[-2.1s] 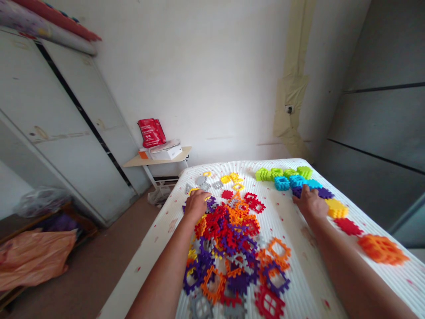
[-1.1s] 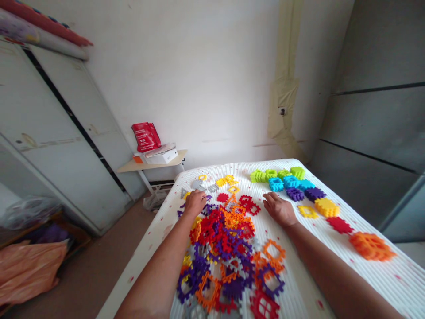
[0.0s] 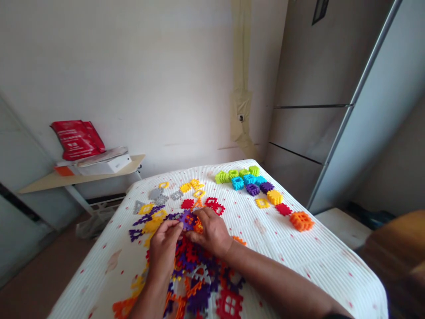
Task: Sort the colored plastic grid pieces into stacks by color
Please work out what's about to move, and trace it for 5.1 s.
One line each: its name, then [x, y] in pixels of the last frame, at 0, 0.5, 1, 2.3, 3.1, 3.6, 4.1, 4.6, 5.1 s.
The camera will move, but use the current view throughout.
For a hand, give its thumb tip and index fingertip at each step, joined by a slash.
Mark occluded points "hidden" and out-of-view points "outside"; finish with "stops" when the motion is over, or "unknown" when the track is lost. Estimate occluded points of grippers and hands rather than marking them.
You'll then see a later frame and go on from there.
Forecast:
purple lattice grid piece: [188, 220] [222, 188] [251, 186] stops
left hand: [182, 223]/[179, 224] [176, 222]/[171, 218] [172, 223]/[168, 220] [169, 224]/[166, 220] [163, 233]/[169, 228] [168, 236]/[177, 226] [130, 235]/[138, 229] [134, 236]/[139, 230] [180, 252]/[179, 240]
right hand: [188, 234]/[192, 215] [224, 196]/[225, 187] [251, 189]/[256, 188] [249, 189]/[255, 187] [231, 201]/[231, 202] [230, 202]/[230, 203] [234, 199]/[233, 202] stops

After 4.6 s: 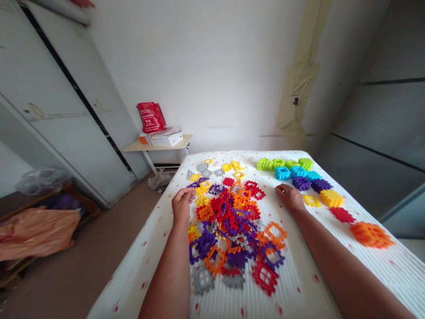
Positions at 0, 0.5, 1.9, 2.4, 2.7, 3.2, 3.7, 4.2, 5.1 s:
solid purple square piece: hidden hidden [220, 197] [227, 199] [229, 199] [326, 173] [318, 180] [316, 181] [320, 183]
left hand: [191, 193]/[194, 191] [223, 217]/[223, 208] [214, 195]/[211, 189] [221, 198]/[217, 197] [222, 198]/[218, 196] [214, 192]/[211, 190] [213, 193]/[210, 191] [213, 193]/[210, 192] [214, 205]/[223, 202]
right hand: [277, 189]/[276, 192] [278, 189]/[275, 192] [260, 192]/[259, 189] [228, 212]/[229, 194] [228, 211]/[230, 194] [325, 176]/[331, 175] [321, 183]/[326, 183] [320, 183]/[326, 184] [266, 187]/[263, 188]

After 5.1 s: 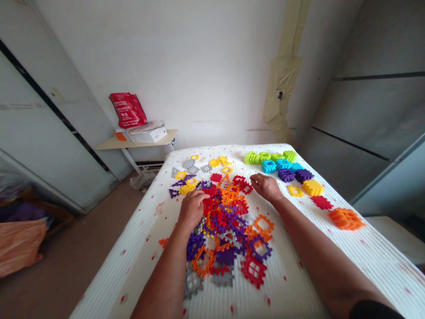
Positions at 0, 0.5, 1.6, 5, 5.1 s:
purple round-hole grid piece: [260, 248] [260, 248] [261, 230] [270, 236] [265, 234]
left hand: [201, 203]/[212, 199] [187, 188]/[191, 187] [201, 244]/[199, 215] [158, 198]/[155, 195] [159, 198]/[156, 195]
right hand: [254, 180]/[251, 181] [253, 183]/[251, 184] [230, 246]/[219, 241] [274, 232]/[269, 220] [269, 228]/[262, 219]

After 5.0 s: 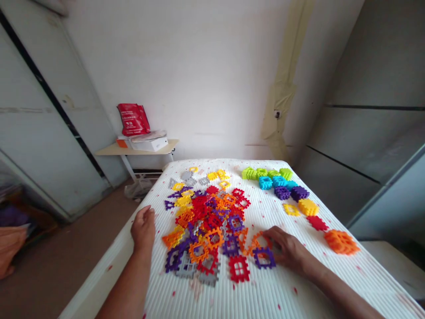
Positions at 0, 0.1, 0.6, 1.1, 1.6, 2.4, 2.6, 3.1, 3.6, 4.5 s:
purple round-hole grid piece: [264, 258] [258, 256] [252, 249] [253, 249] [242, 264] stops
red window grid piece: [238, 193] [238, 193] [238, 193] [238, 193] [238, 193] [238, 193] [238, 193] [225, 186] stops
right hand: [267, 254]/[263, 241] [263, 250]/[256, 239] [256, 231]/[256, 234] [259, 255]/[255, 245] [253, 256]/[250, 253] [253, 216]/[248, 210] [248, 206]/[245, 198] [228, 191]/[227, 183] [235, 194]/[234, 190] [240, 220]/[238, 217]

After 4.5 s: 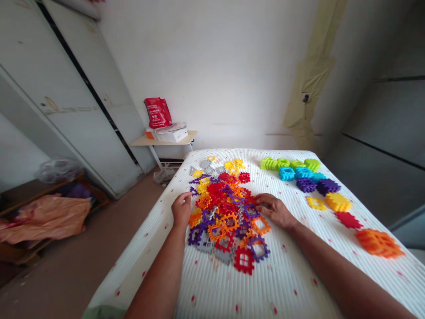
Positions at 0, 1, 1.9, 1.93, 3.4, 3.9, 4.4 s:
purple open-frame grid piece: hidden hidden [237, 213] [237, 213] [289, 187] stops
left hand: [189, 197]/[192, 194] [204, 208]/[202, 204] [223, 218]/[231, 213] [224, 218]/[232, 214] [210, 208]/[212, 204] stops
right hand: [257, 207]/[255, 205] [260, 202]/[258, 202] [241, 219]/[239, 211] [240, 221]/[238, 212] [278, 196]/[279, 196] [281, 194]/[281, 195] [282, 192]/[282, 194]

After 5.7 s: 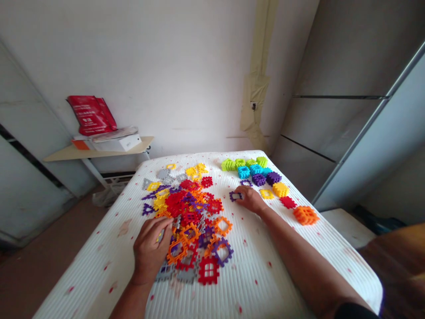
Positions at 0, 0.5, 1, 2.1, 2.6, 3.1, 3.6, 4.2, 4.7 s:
purple round-hole grid piece: [222, 252] [222, 252] [222, 252] [222, 252] [228, 224] [240, 202] [243, 183] [246, 181] [242, 183]
purple open-frame grid piece: [236, 196] [234, 195] [245, 180] [245, 183] [245, 183] [245, 183] hidden hidden hidden
right hand: [239, 199]/[235, 193] [233, 197]/[238, 192] [244, 185]/[248, 184] [227, 228]/[226, 225] [231, 221]/[227, 219] [242, 197]/[243, 193] [243, 189]/[246, 185] [245, 185]/[248, 185] [236, 189]/[238, 187]

